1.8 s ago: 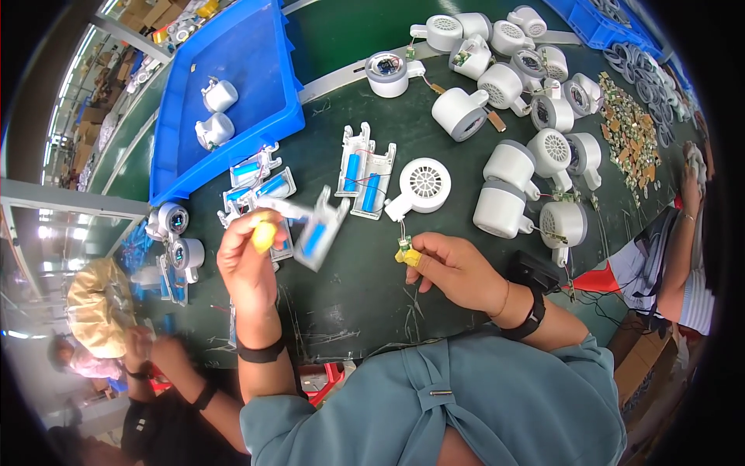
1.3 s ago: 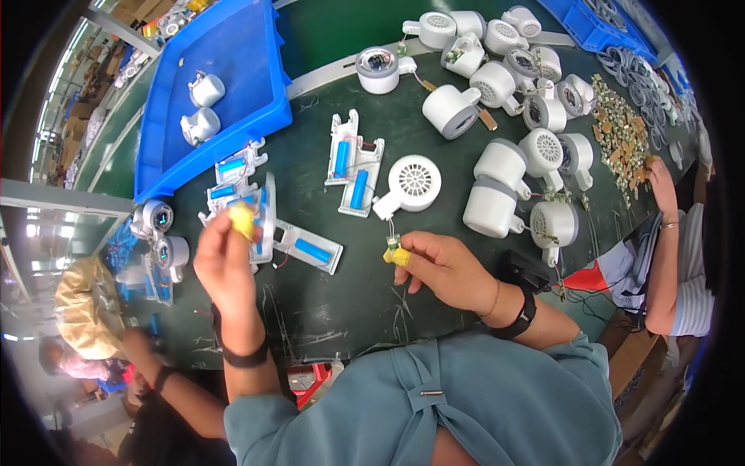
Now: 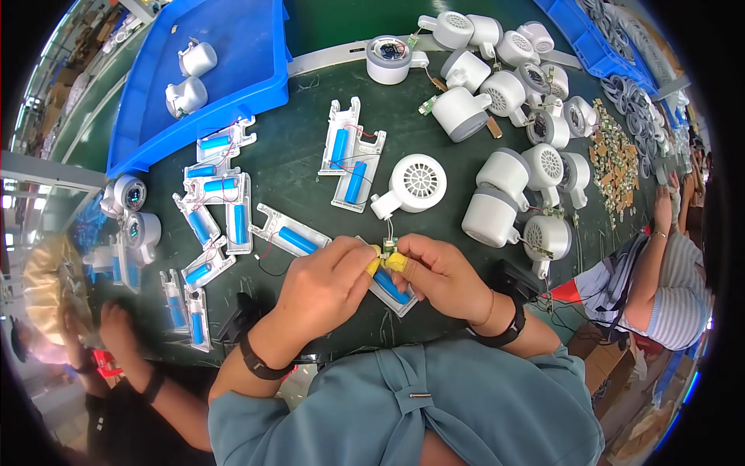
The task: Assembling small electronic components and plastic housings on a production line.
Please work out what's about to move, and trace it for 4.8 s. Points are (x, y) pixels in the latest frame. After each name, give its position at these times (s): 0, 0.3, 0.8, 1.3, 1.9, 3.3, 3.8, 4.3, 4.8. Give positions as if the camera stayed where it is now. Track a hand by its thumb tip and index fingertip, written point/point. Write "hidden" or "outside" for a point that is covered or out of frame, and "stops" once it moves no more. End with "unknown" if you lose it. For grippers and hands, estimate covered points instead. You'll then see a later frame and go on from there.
white fan head with wired circuit board: (417, 184) (418, 185) (411, 194) (409, 197) (413, 193) (418, 192) (401, 215) (388, 253) (420, 274)
white holder with blue battery: (390, 287) (392, 286) (391, 292) (388, 295) (394, 303) (377, 303) (375, 303) (331, 341) (348, 338)
left hand: (366, 270)/(373, 250) (364, 271)/(375, 251) (360, 270)/(367, 258) (363, 272)/(369, 262) (372, 280)/(377, 257) (370, 269)/(375, 245) (348, 272)/(367, 266) (283, 256)/(316, 300) (290, 255)/(344, 292)
right hand: (399, 264)/(392, 269) (397, 263)/(387, 262) (392, 268)/(386, 261) (392, 268)/(385, 258) (397, 263)/(392, 252) (381, 277)/(383, 259) (398, 262)/(422, 217) (385, 264)/(376, 214) (409, 225)/(374, 241)

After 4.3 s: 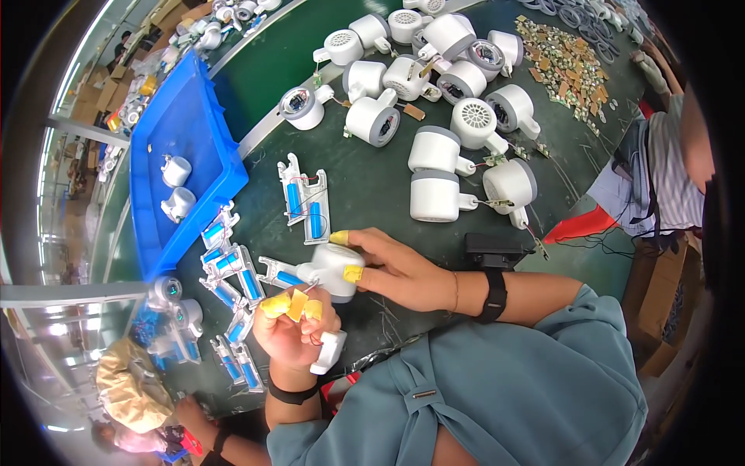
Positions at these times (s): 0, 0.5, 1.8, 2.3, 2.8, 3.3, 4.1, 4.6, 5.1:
white fan head with wired circuit board: (335, 269) (369, 279) hidden hidden (188, 317) stops
white fan head with wired circuit board: (435, 196) (435, 196) (435, 196) (435, 196) (435, 196) (435, 196) (435, 196) (403, 214) (356, 192)
white holder with blue battery: (328, 352) (343, 347) hidden hidden (188, 345) stops
white holder with blue battery: (285, 276) (285, 276) (285, 276) (285, 276) (285, 276) (285, 276) (352, 295) (342, 271) (342, 250)
left hand: (266, 298)/(301, 322) (272, 296)/(319, 311) (289, 269)/(284, 248) (313, 307)/(314, 296) (350, 300)/(359, 295) (359, 304)/(369, 292) (351, 314)/(358, 299) (337, 293)/(344, 283) (337, 280)/(336, 263)
right hand: (354, 277)/(335, 240) (357, 239)/(344, 262) (347, 284)/(342, 284) (343, 280)/(337, 279) (357, 276)/(346, 265) (359, 275)/(349, 261) (503, 225)/(497, 201) (391, 269)/(383, 277) (360, 257)/(357, 271)

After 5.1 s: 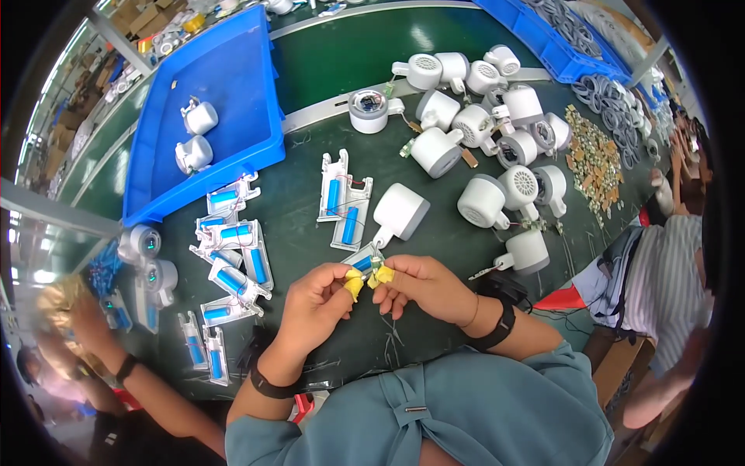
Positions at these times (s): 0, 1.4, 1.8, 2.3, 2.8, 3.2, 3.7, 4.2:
white fan head with wired circuit board: (400, 212) (385, 211) (380, 216) (398, 219) (400, 221) (398, 226) (400, 226) (405, 223)
white holder with blue battery: (363, 262) (401, 273) (385, 275) (370, 264) (362, 264) (359, 268) stops
left hand: (349, 291)/(353, 273) (340, 286)/(347, 279) (334, 290)/(338, 284) (347, 293)/(352, 277) (355, 296)/(359, 282) (355, 296)/(358, 286) (358, 299)/(361, 286) (361, 298)/(364, 285)
right hand: (386, 276)/(375, 288) (360, 284)/(361, 294) (357, 289)/(356, 296) (382, 290)/(375, 299) (385, 295)/(382, 303) stops

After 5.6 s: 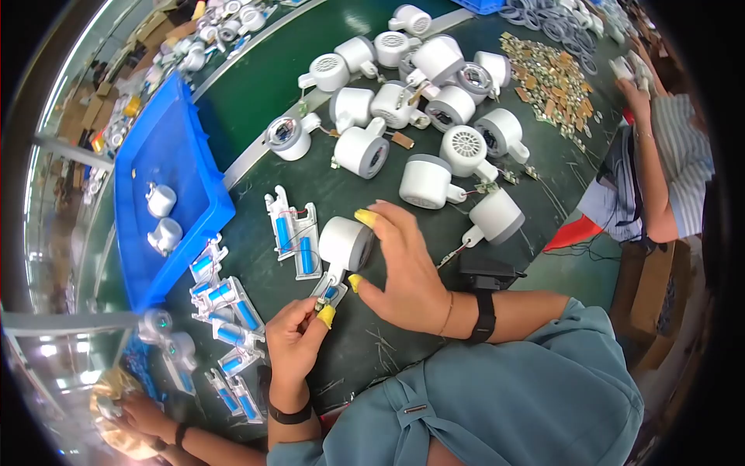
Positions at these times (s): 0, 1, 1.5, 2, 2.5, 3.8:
white fan head with wired circuit board: (346, 243) (353, 243) (280, 325) (149, 328) stops
white holder with blue battery: (329, 291) (338, 286) (273, 361) (171, 334) stops
white holder with blue battery: (306, 248) (306, 248) (306, 248) (306, 248) (304, 244) (340, 332)
left hand: (325, 317)/(323, 300) (331, 314)/(327, 296) (235, 362)/(245, 347) (234, 332)/(221, 316) (320, 267)/(295, 251) (335, 336)/(342, 323)
right hand: (365, 279)/(366, 224) (366, 271)/(361, 218) (368, 290)/(350, 236) (368, 289)/(349, 255) (363, 292)/(347, 264) (471, 265)/(450, 267)

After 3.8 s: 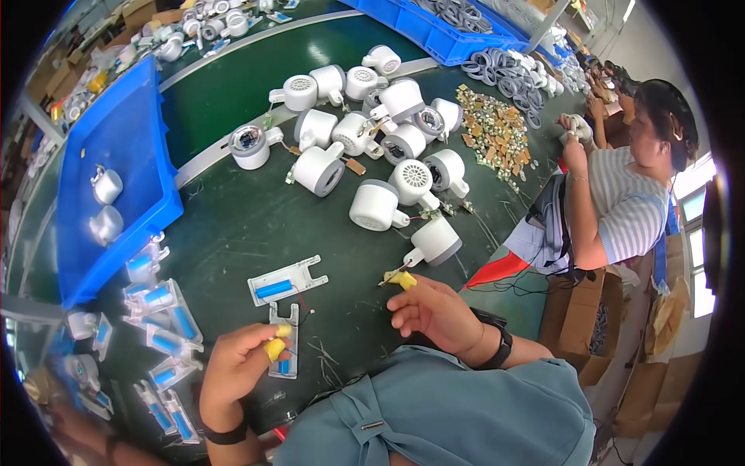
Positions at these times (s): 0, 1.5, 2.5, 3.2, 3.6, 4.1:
white fan head with wired circuit board: (435, 241) (283, 235) (283, 244) stops
white holder with blue battery: (284, 345) (281, 316) (265, 314) (276, 322) (276, 321) (282, 323)
left hand: (277, 351)/(285, 337) (284, 318)/(285, 303) (289, 325)/(288, 316) (272, 326)/(272, 316) (283, 326)/(282, 315) (277, 326)/(281, 311)
right hand: (412, 284)/(391, 287) (305, 301)/(305, 314) (307, 312)/(313, 323) (291, 313)/(298, 318) (295, 314)/(303, 312) (300, 322)/(308, 319)

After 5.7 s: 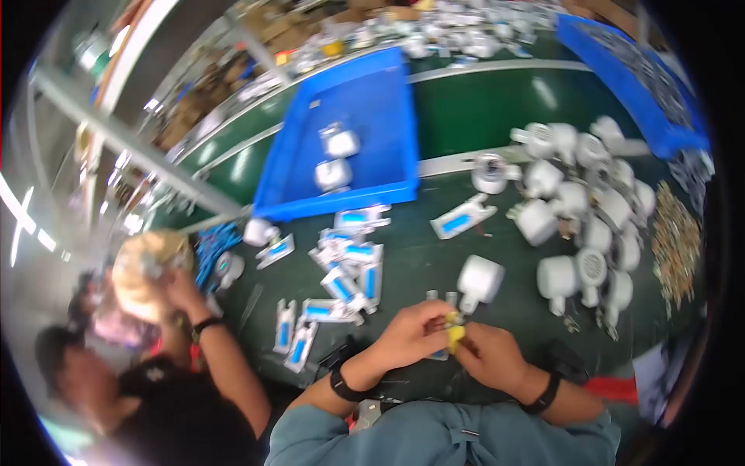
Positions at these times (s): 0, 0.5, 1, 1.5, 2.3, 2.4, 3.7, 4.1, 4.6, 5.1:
white fan head with wired circuit board: (480, 280) (276, 265) (237, 267) stops
white fan head with wired circuit board: (558, 277) (558, 277) (558, 277) (558, 277) (492, 277) (489, 273) (490, 269) (490, 269) (492, 266) (486, 272)
white holder with blue battery: (439, 332) (261, 290) (233, 299) stops
white holder with blue battery: (345, 289) (345, 289) (343, 292) (427, 325) (448, 323) (446, 319) (442, 317) (443, 317) (438, 339) (438, 343)
left hand: (443, 337)/(451, 317) (252, 277)/(255, 271) (333, 314)/(343, 295) (414, 325)/(424, 319) (438, 327)/(443, 313) (438, 325)/(442, 311) (444, 331)/(450, 320) (446, 333)/(454, 321) (442, 324)/(456, 310) (448, 328)/(456, 312)
right hand: (448, 348)/(457, 341) (459, 357)/(460, 350) (460, 356)/(457, 346) (478, 369)/(479, 356) (470, 321)/(459, 326) (468, 318)/(456, 324) (466, 328)/(460, 328) (469, 327)/(461, 324) (463, 325)/(459, 315) (450, 333)/(460, 326)

